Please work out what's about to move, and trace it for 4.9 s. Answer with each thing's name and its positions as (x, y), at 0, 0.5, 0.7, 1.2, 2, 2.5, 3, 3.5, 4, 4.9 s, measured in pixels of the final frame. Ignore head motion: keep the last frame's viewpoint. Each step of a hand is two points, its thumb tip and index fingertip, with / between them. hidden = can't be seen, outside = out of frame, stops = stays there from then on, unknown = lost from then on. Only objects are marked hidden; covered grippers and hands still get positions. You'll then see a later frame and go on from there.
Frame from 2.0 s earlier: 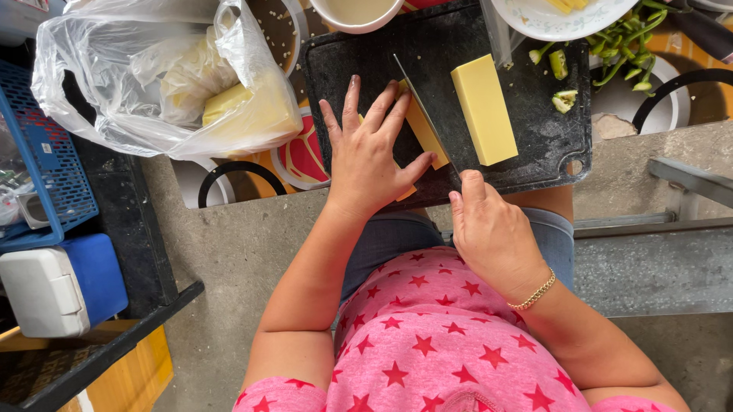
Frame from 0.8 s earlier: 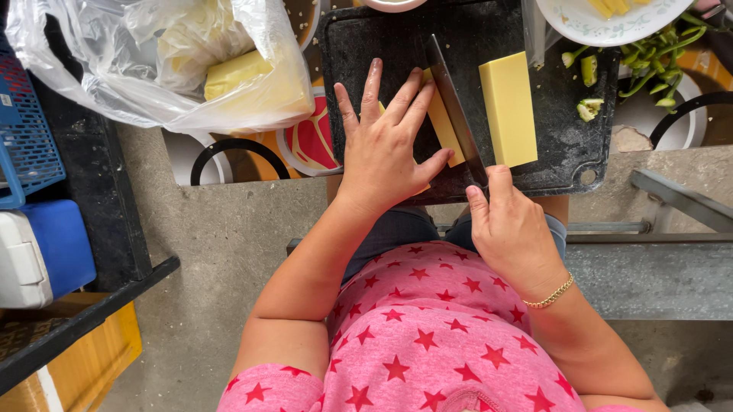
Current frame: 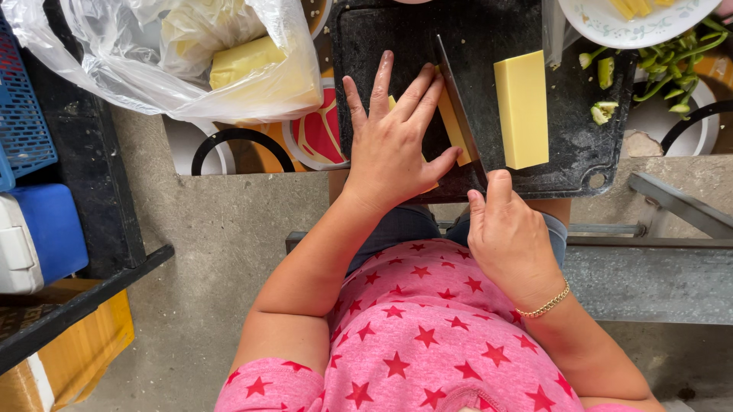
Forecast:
cleaver knife with blue handle: (467, 134) (473, 132) (466, 138) (464, 136) (464, 138) (462, 138) (464, 135) (501, 145) (528, 147) (627, 157)
thin cheese slice / bunch of strips: (451, 119) (452, 119) (452, 121) (447, 121) (449, 124) (448, 124) (447, 125) (461, 113) (471, 121) (484, 137)
right hand: (472, 193)/(490, 183) (475, 192)/(495, 176) (471, 195)/(490, 179) (469, 195)/(487, 182) (468, 197)/(488, 181) (464, 196)/(485, 181) (468, 191)/(487, 177) (508, 193)/(499, 189) (531, 206)/(520, 196) (631, 212)/(607, 194)

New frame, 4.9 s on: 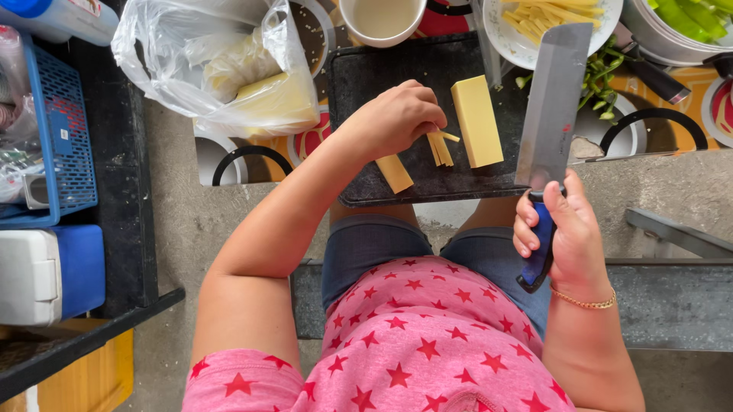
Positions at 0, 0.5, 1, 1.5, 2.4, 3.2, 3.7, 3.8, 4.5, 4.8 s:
cleaver knife with blue handle: (546, 143) (595, 153) (614, 149) (627, 164) (497, 161) (413, 162) stops
thin cheese slice / bunch of strips: (438, 140) (438, 138) (438, 129) outside outside hidden hidden hidden hidden hidden
left hand: (434, 134)/(442, 123) (416, 139)/(425, 126) (420, 129)/(421, 125) (566, 3)/outside (403, 129)/(399, 90) (409, 174)/(380, 120) stops
right hand: (558, 185)/(542, 177) (592, 196)/(585, 191) (606, 192)/(601, 183) (615, 198)/(612, 196) (501, 212)/(503, 204) (427, 206)/(437, 196) (429, 208)/(439, 195) stops

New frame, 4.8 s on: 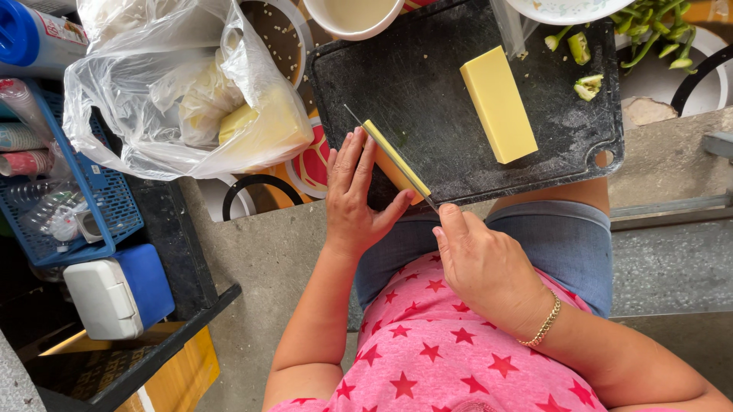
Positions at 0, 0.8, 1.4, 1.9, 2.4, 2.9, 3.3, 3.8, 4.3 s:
cleaver knife with blue handle: (412, 182) (409, 179) (410, 177) (413, 176) (409, 174) (436, 159) (463, 189) (478, 186) (502, 170)
narrow cheese block: (392, 165) (387, 168) (380, 171) (380, 168) (383, 175) (380, 178) (374, 188) stops
left hand: (412, 190)/(370, 136) (410, 194)/(358, 138) (403, 200)/(355, 143) (402, 200)/(358, 143) (418, 217)/(362, 142) (414, 220)/(354, 143) (391, 139)/(401, 104) (407, 131)/(426, 110) (413, 123)/(408, 89)
right hand: (437, 233)/(449, 213) (433, 230)/(447, 222) (429, 227)/(447, 219) (427, 222)/(445, 215) (426, 223)/(441, 211) (446, 202)/(451, 198) (509, 212)/(469, 218) (519, 223)/(480, 216) (502, 228)/(503, 216)

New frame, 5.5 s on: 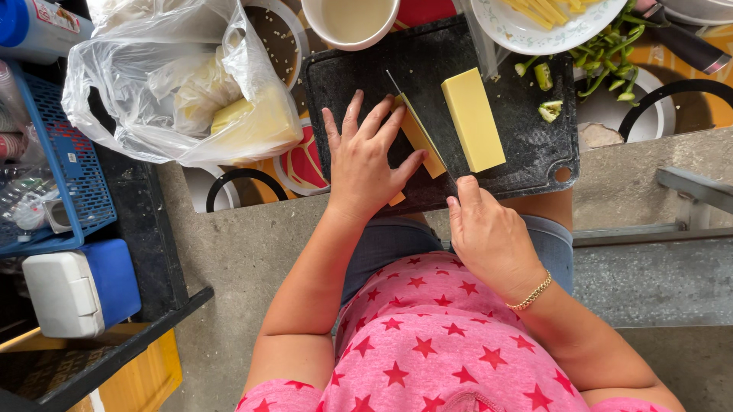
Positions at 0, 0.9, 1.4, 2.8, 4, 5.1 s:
cleaver knife with blue handle: (436, 150) (429, 145) (430, 144) (420, 149) (421, 151) (427, 148)
thin cheese slice / bunch of strips: (420, 137) (414, 137) (411, 139) (406, 140) stops
left hand: (423, 152)/(400, 107) (418, 154)/(395, 107) (416, 155)/(391, 105) (412, 161)/(385, 107) (410, 163)/(380, 107) (404, 161)/(379, 108)
right hand: (450, 200)/(463, 192) (443, 197)/(458, 184) (446, 197)/(461, 182) (434, 200)/(452, 187) (432, 203)/(451, 189) (436, 197)/(453, 186)

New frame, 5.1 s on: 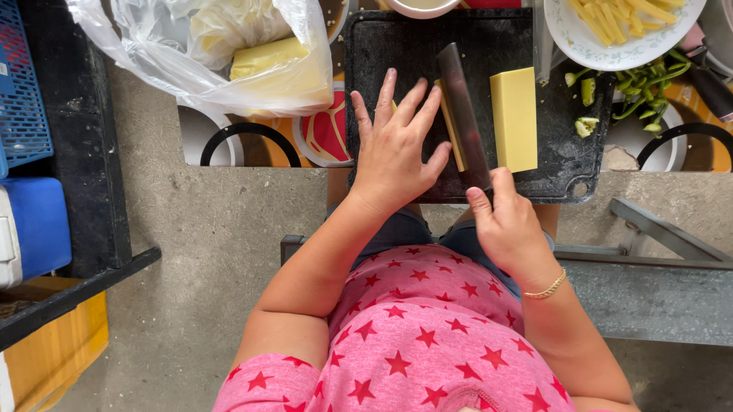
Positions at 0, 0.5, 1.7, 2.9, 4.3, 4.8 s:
cleaver knife with blue handle: (470, 137) (498, 141) (652, 161) (714, 168) (473, 155) (544, 159)
narrow cheese block: (410, 153) (410, 153) (410, 153) (410, 153) (424, 143) (422, 144)
thin cheese slice / bunch of strips: (451, 127) (469, 115) (475, 129) outside hidden hidden
left hand: (446, 146)/(435, 86) (484, 111)/(476, 79) (455, 119)/(492, 95) outside (440, 182)/(430, 113) (433, 178)/(449, 170)
right hand: (470, 188)/(486, 180) (501, 196)/(497, 195) (626, 221)/(619, 216) (678, 209)/(669, 209) (483, 211)/(494, 200) (541, 212)/(549, 207)

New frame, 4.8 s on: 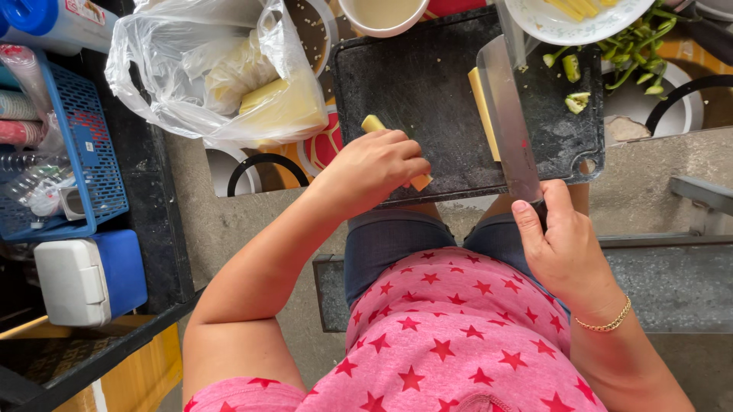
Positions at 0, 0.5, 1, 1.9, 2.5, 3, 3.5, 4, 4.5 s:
cleaver knife with blue handle: (515, 149) (480, 162) (446, 159) (430, 160) stops
narrow cheese block: (397, 153) (411, 155) (400, 150) (412, 145) (412, 145) (412, 144) (412, 145) (407, 149) (403, 151)
left hand: (411, 183)/(425, 173) (400, 142)/(392, 111) (411, 162)/(368, 104) (422, 169)/(393, 117) (422, 168)/(393, 117) (423, 168)/(394, 117) (423, 169)/(393, 117) (420, 173)/(392, 123) (417, 177)/(392, 128)
right hand: (519, 202)/(531, 195) (492, 210)/(503, 198) (459, 205)/(472, 193) (451, 208)/(461, 197) (450, 208)/(456, 194) (450, 209)/(457, 194) (450, 208)/(458, 198) (449, 209)/(461, 199) (446, 211)/(461, 205)

